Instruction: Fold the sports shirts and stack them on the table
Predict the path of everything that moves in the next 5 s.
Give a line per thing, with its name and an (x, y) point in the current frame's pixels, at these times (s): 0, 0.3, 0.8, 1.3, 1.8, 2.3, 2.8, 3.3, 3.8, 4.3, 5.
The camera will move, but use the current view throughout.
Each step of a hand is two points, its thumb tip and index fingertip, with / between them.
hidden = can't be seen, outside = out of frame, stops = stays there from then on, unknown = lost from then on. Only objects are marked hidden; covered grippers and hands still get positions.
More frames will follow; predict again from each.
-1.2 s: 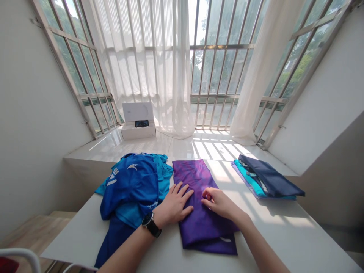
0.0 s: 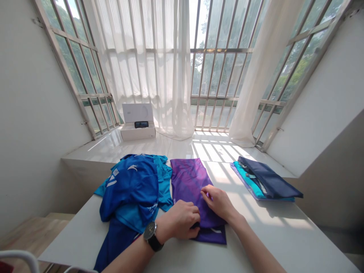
purple sports shirt: (195, 194) (195, 193) (195, 193) (196, 184) (195, 194) (194, 193) (193, 186) (195, 190) stops
left hand: (198, 229)/(195, 227) (195, 220)/(196, 220) (191, 206)/(193, 208) (207, 224)/(205, 217) (203, 241)/(199, 237) (201, 234)/(201, 231) (208, 222)/(205, 218) (206, 231)/(202, 216) (192, 238)/(200, 217) (196, 227)/(207, 214) (189, 226)/(203, 218)
right hand: (203, 191)/(202, 195) (202, 192)/(201, 195) (212, 210)/(208, 206) (206, 191)/(205, 192) (205, 190)/(204, 191) (204, 191)/(204, 193) (205, 194)/(204, 194) (207, 200)/(206, 200) (212, 205)/(211, 205) (217, 207)/(216, 208) (225, 216)/(222, 216)

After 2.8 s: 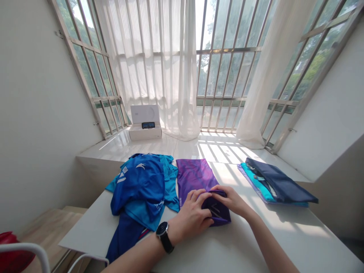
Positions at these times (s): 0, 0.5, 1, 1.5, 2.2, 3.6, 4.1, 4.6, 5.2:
purple sports shirt: (199, 185) (201, 189) (199, 190) (200, 189) (201, 189) (203, 191) (201, 186) stops
left hand: (214, 221)/(211, 217) (212, 230)/(208, 215) (197, 236)/(205, 216) (201, 225)/(212, 213) (195, 224)/(208, 217) (205, 239)/(203, 227) (202, 221)/(202, 220) (202, 210)/(203, 201) (195, 197)/(191, 203)
right hand: (211, 193)/(209, 194) (213, 199)/(212, 200) (218, 205)/(217, 205) (222, 207)/(221, 208) (232, 217)/(229, 216) (223, 200)/(225, 207) (209, 229)/(207, 212) (217, 206)/(211, 208) (219, 206)/(222, 210)

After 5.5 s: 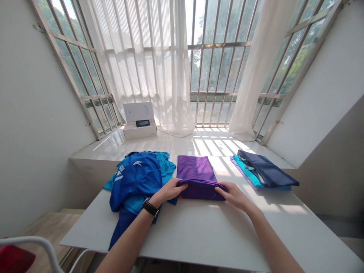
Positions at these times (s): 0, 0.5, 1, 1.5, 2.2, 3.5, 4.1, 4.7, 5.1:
purple sports shirt: (198, 178) (199, 179) (199, 179) (198, 179) (198, 180) (199, 179) (200, 180) (201, 182) (203, 191)
left hand: (187, 185)/(184, 191) (186, 184)/(180, 191) (183, 182)/(180, 190) (184, 185)/(179, 193) (179, 181)/(177, 184) (183, 182)/(183, 183) (181, 180)/(181, 183) (188, 190)/(193, 191) (199, 199)/(208, 198)
right hand: (215, 188)/(218, 194) (215, 187)/(223, 196) (225, 175)/(222, 189) (216, 186)/(223, 192) (220, 185)/(225, 192) (217, 185)/(223, 190) (217, 188)/(224, 192) (210, 193)/(213, 197) (221, 186)/(219, 187)

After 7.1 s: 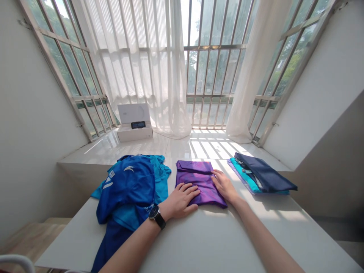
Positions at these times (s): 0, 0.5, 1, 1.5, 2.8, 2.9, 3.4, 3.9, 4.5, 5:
purple sports shirt: (199, 184) (195, 180) (196, 178) (198, 180) (199, 190) (199, 191) (199, 191) (200, 191) (199, 184) (199, 184)
left hand: (199, 206)/(202, 193) (192, 202)/(191, 201) (189, 191)/(190, 191) (185, 184)/(188, 185) (183, 193)/(173, 197) (183, 193)/(173, 198) (185, 192)/(172, 198) (183, 207)/(177, 205) (180, 191)/(177, 193) (179, 194)/(187, 189)
right hand: (213, 176)/(210, 172) (200, 192)/(199, 193) (211, 198)/(204, 196) (212, 182)/(213, 184) (217, 188)/(224, 196) (217, 189)/(225, 197) (218, 193)/(227, 197) (218, 192)/(226, 197) (218, 182)/(221, 191) (218, 184)/(218, 186)

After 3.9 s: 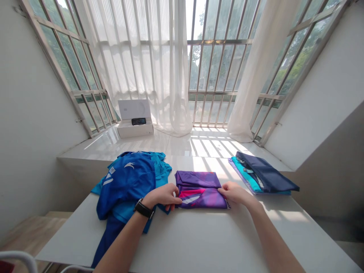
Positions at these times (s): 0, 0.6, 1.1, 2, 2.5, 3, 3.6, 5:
purple sports shirt: (200, 190) (200, 182) (199, 183) (199, 191) (202, 194) (198, 198) (198, 193) (198, 194)
left hand: (184, 205)/(177, 203) (180, 189)/(178, 191) (179, 192)/(187, 187) (194, 196)/(189, 188) (196, 198)/(189, 195) (183, 190)/(179, 187) (185, 184)/(186, 184) (181, 188)/(182, 186)
right hand: (218, 190)/(226, 196) (219, 181)/(221, 189) (219, 183)/(219, 185) (215, 209)/(221, 215) (205, 196)/(211, 199) (199, 221)/(191, 216) (199, 199)/(197, 188) (204, 189)/(201, 184)

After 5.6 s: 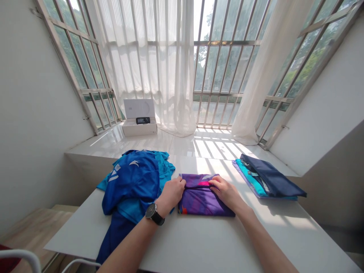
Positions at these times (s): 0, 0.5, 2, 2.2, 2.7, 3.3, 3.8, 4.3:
left hand: (182, 185)/(184, 188) (183, 186)/(184, 188) (182, 183)/(184, 185) (182, 184)/(184, 186) (201, 200)/(199, 184) (201, 202)/(203, 190) (211, 217)/(210, 196) (212, 216)/(210, 196)
right hand: (212, 186)/(208, 186) (212, 185)/(209, 187) (208, 185)/(206, 187) (209, 186)/(207, 189) (227, 175)/(227, 183) (218, 194)/(216, 198) (217, 182)/(220, 184) (211, 185)/(217, 192)

